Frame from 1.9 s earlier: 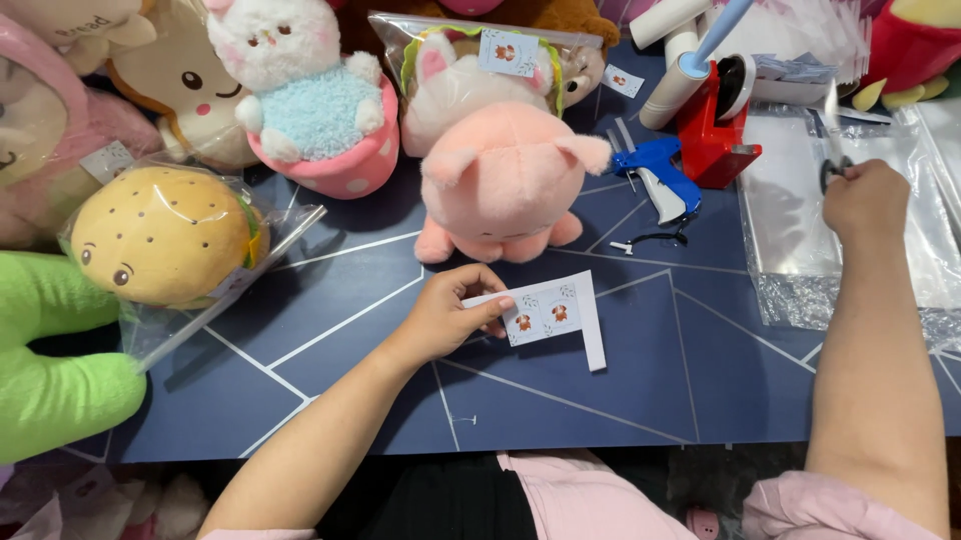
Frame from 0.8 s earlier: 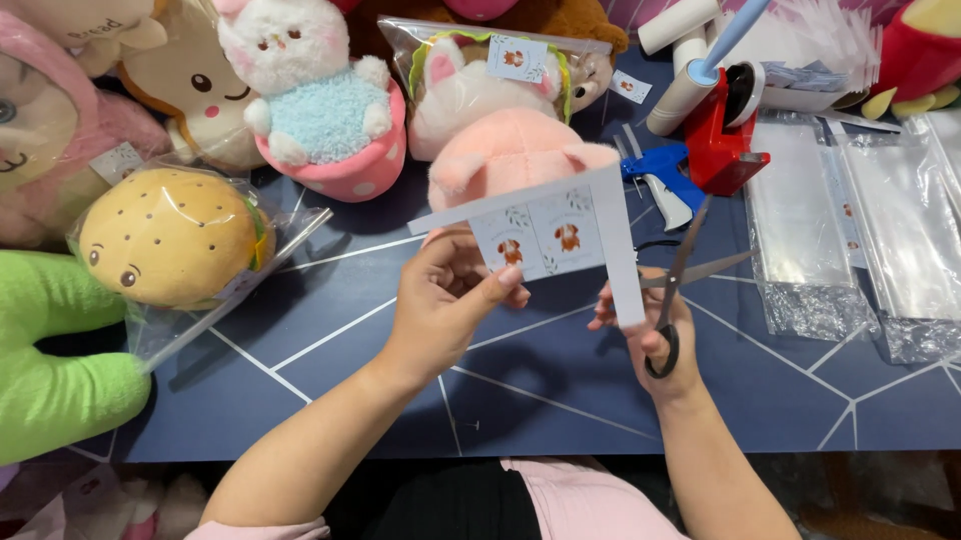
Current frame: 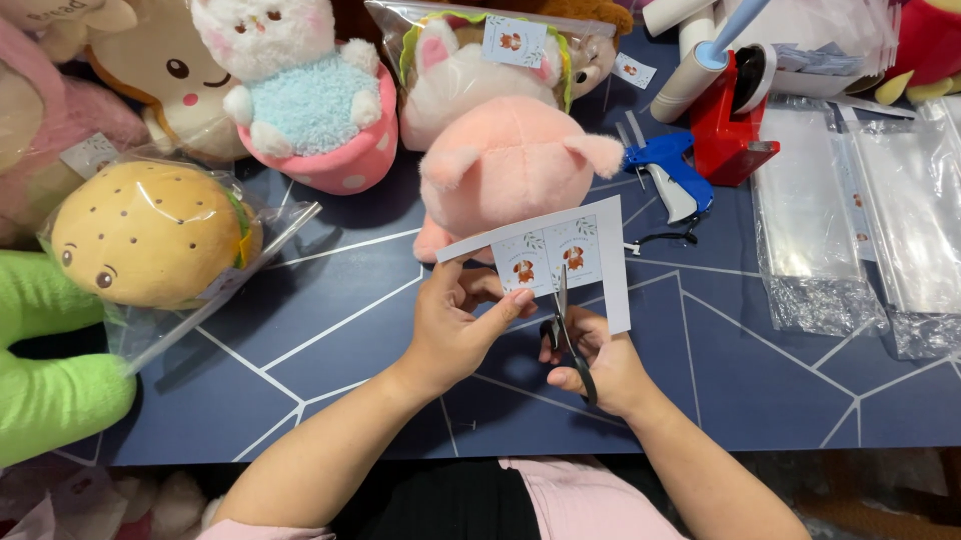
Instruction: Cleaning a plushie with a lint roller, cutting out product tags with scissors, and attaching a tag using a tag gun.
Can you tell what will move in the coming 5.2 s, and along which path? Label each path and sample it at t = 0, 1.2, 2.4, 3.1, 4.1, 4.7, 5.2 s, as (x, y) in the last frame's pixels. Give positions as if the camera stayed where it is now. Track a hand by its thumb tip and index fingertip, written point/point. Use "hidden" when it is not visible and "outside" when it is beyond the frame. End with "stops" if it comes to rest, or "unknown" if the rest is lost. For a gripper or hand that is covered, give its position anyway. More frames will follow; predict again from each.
printed tag sheet with white border: (568, 251) (571, 257) (571, 257) (572, 257) (584, 262) stops
small product tag with bear picture: (522, 268) (529, 275) (527, 276) (529, 275) (538, 289) stops
left hand: (526, 298)/(493, 227) (533, 300)/(506, 227) (533, 304)/(514, 243) (533, 304)/(509, 234) (543, 318)/(536, 263) stops
right hand: (542, 381)/(546, 347) (540, 374)/(552, 343) (535, 360)/(553, 347) (531, 353)/(551, 347) (535, 351)/(556, 340) stops

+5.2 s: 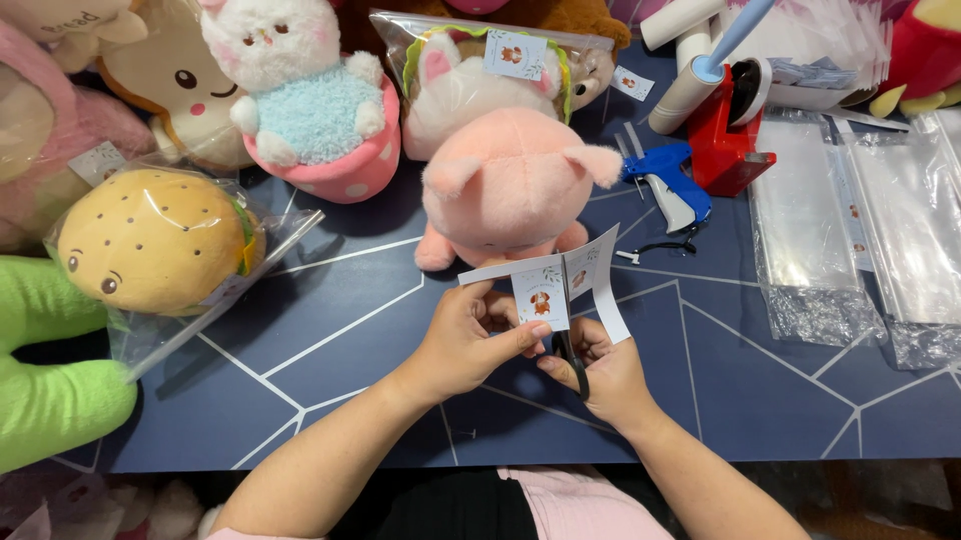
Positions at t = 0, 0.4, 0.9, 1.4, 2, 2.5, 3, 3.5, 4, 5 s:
black-handled scissors: (568, 333) (576, 333) (560, 361) (572, 354) (575, 341) (551, 349) (557, 355) stops
printed tag sheet with white border: (583, 270) (590, 269) (560, 280) (576, 289) (532, 220) (558, 231) (567, 238) stops
small product tag with bear picture: (541, 300) (552, 300) (520, 318) (534, 332) (555, 279) (570, 289) (580, 291) stops
left hand: (543, 327)/(536, 271) (531, 325)/(530, 276) (502, 293)/(499, 279) (497, 306)/(503, 312) (518, 295)/(513, 280) (522, 303)/(515, 289) (537, 309)/(529, 295) stops
right hand: (540, 358)/(560, 355) (544, 354)/(567, 354) (532, 374)/(562, 369) (542, 394)/(555, 355) (544, 384)/(542, 343) (526, 382)/(535, 359) (527, 378)/(537, 366) stops

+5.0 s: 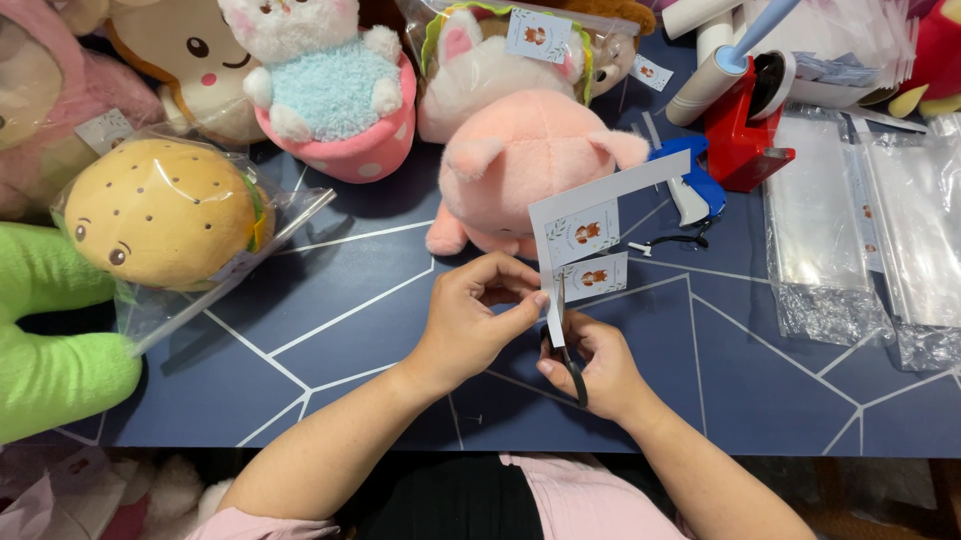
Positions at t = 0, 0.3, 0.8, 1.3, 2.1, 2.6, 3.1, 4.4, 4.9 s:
black-handled scissors: (565, 345) (564, 345) (562, 349) (562, 352) (563, 359) (562, 359) (561, 359) (579, 343) (795, 293)
printed tag sheet with white border: (583, 222) (583, 224) (584, 226) (586, 227) (583, 224) (580, 228) (579, 229) (583, 240) (605, 265)
small product tag with bear picture: (593, 278) (593, 278) (594, 278) (594, 278) (592, 273) (589, 275) (587, 281) (573, 277) (573, 277)
left hand: (548, 296)/(543, 280) (550, 296)/(543, 282) (548, 296)/(544, 280) (550, 297)/(543, 281) (548, 299)/(542, 282) (543, 285)/(541, 283) (540, 282)/(536, 285) (542, 288)/(541, 292) (557, 309)/(554, 315)
right hand: (530, 360)/(542, 355) (533, 355)/(547, 354) (533, 354)/(551, 356) (532, 353)/(550, 358) (534, 350)/(552, 356) (530, 350)/(554, 360) (532, 354)/(557, 364) (557, 384)/(569, 350) (776, 327)/(787, 299)

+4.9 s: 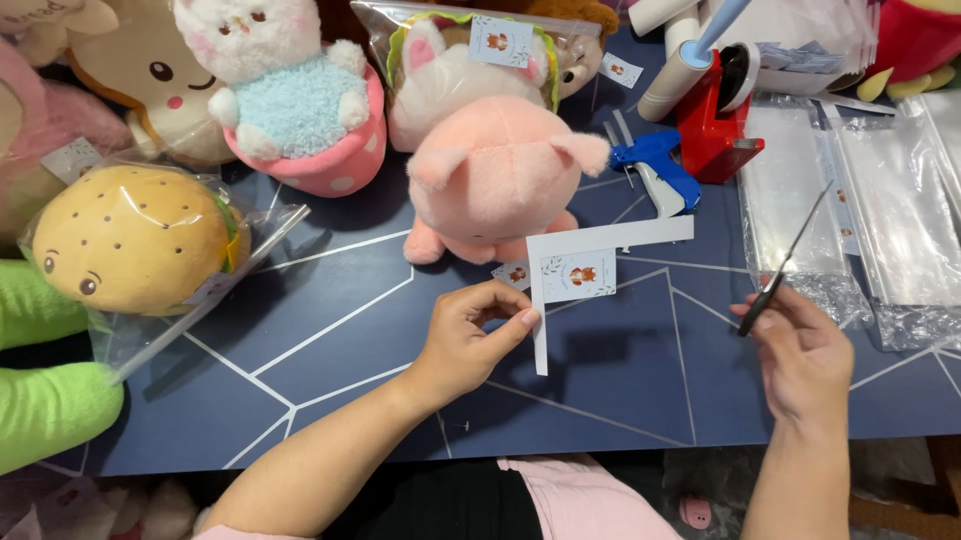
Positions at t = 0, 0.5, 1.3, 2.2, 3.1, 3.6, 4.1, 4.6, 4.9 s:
black-handled scissors: (773, 282) (813, 180) (798, 198) stops
printed tag sheet with white border: (577, 267) (584, 282) (616, 321) (837, 174) stops
small product tag with bear picture: (514, 274) (514, 274) (514, 274) (559, 300) (546, 306) (538, 301) (538, 301) (535, 318) (531, 319)
blue and white tag gun: (658, 165) (658, 165) (658, 165) (658, 165) (658, 165) (656, 170) (758, 160) (767, 170) (759, 186)
left hand: (534, 313)/(531, 319) (541, 321)/(538, 328) (554, 336)/(552, 346) (551, 361)/(571, 325) (525, 327)/(544, 284) (513, 319)/(538, 268) (528, 315)/(539, 270) (524, 328)/(540, 281) (517, 331)/(539, 288)
right hand: (757, 316)/(767, 287) (837, 207)/(854, 188) (670, 331)/(658, 331) (874, 200)/(889, 188) (698, 197)/(706, 183) (648, 214)/(675, 168) (715, 210)/(812, 151) (706, 203)/(775, 171) (690, 200)/(789, 170)

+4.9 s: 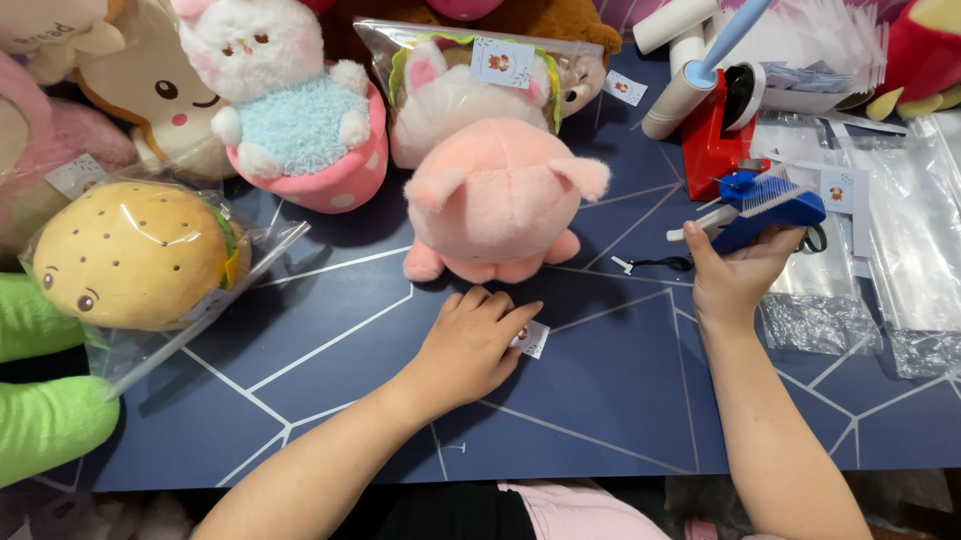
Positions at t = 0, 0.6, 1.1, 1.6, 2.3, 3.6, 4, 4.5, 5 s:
small product tag with bear picture: (529, 337) (526, 341) (522, 340) (518, 338) (518, 343) (516, 339) (517, 347) (512, 327) (490, 325)
blue and white tag gun: (761, 208) (745, 211) (731, 209) (726, 211) (721, 210) (717, 209) (718, 211) (724, 230) (698, 270)
left hand: (514, 349)/(537, 307) (510, 350)/(541, 299) (497, 346)/(541, 297) (499, 341)/(532, 286) (500, 363)/(538, 304) (496, 354)/(529, 280) (493, 356)/(537, 291) (527, 328)/(521, 327) (469, 287)/(518, 299)
right hand: (692, 220)/(793, 191) (675, 225)/(763, 192) (665, 228)/(751, 190) (660, 231)/(745, 190) (647, 235)/(746, 188) (646, 237)/(734, 192) (641, 235)/(735, 188) (655, 245)/(692, 227) (663, 282)/(649, 254)

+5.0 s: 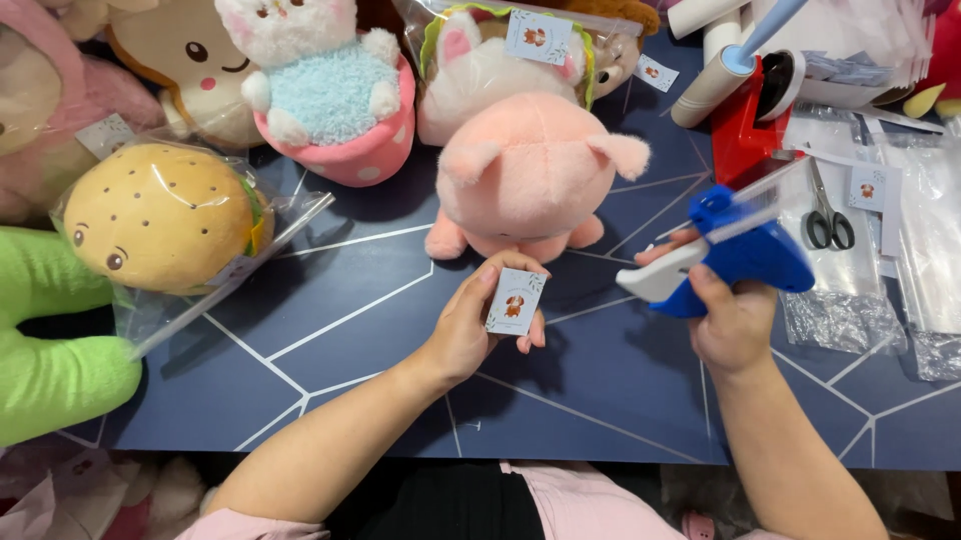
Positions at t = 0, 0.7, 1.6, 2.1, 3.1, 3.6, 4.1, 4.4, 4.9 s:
small product tag with bear picture: (515, 303) (518, 287) (529, 279) (529, 286) (544, 303) (590, 280) (639, 226) (645, 218) (641, 212)
blue and white tag gun: (733, 255) (609, 309) (613, 314) (611, 319) (604, 328) (647, 313) (686, 274) (688, 264) (681, 258)
left hand: (497, 264)/(544, 279) (494, 266)/(538, 262) (515, 288)/(545, 250) (526, 302)/(545, 252) (540, 321)/(565, 266) (542, 323)/(560, 251) (553, 273)/(558, 273) (542, 141)/(549, 128) (603, 131)/(579, 135)
right hand: (692, 267)/(677, 239) (573, 317)/(567, 310) (573, 323)/(554, 319) (570, 326)/(548, 323) (557, 336)/(553, 325) (594, 323)/(583, 300) (664, 277)/(643, 252) (666, 267)/(648, 247) (657, 260)/(644, 239)

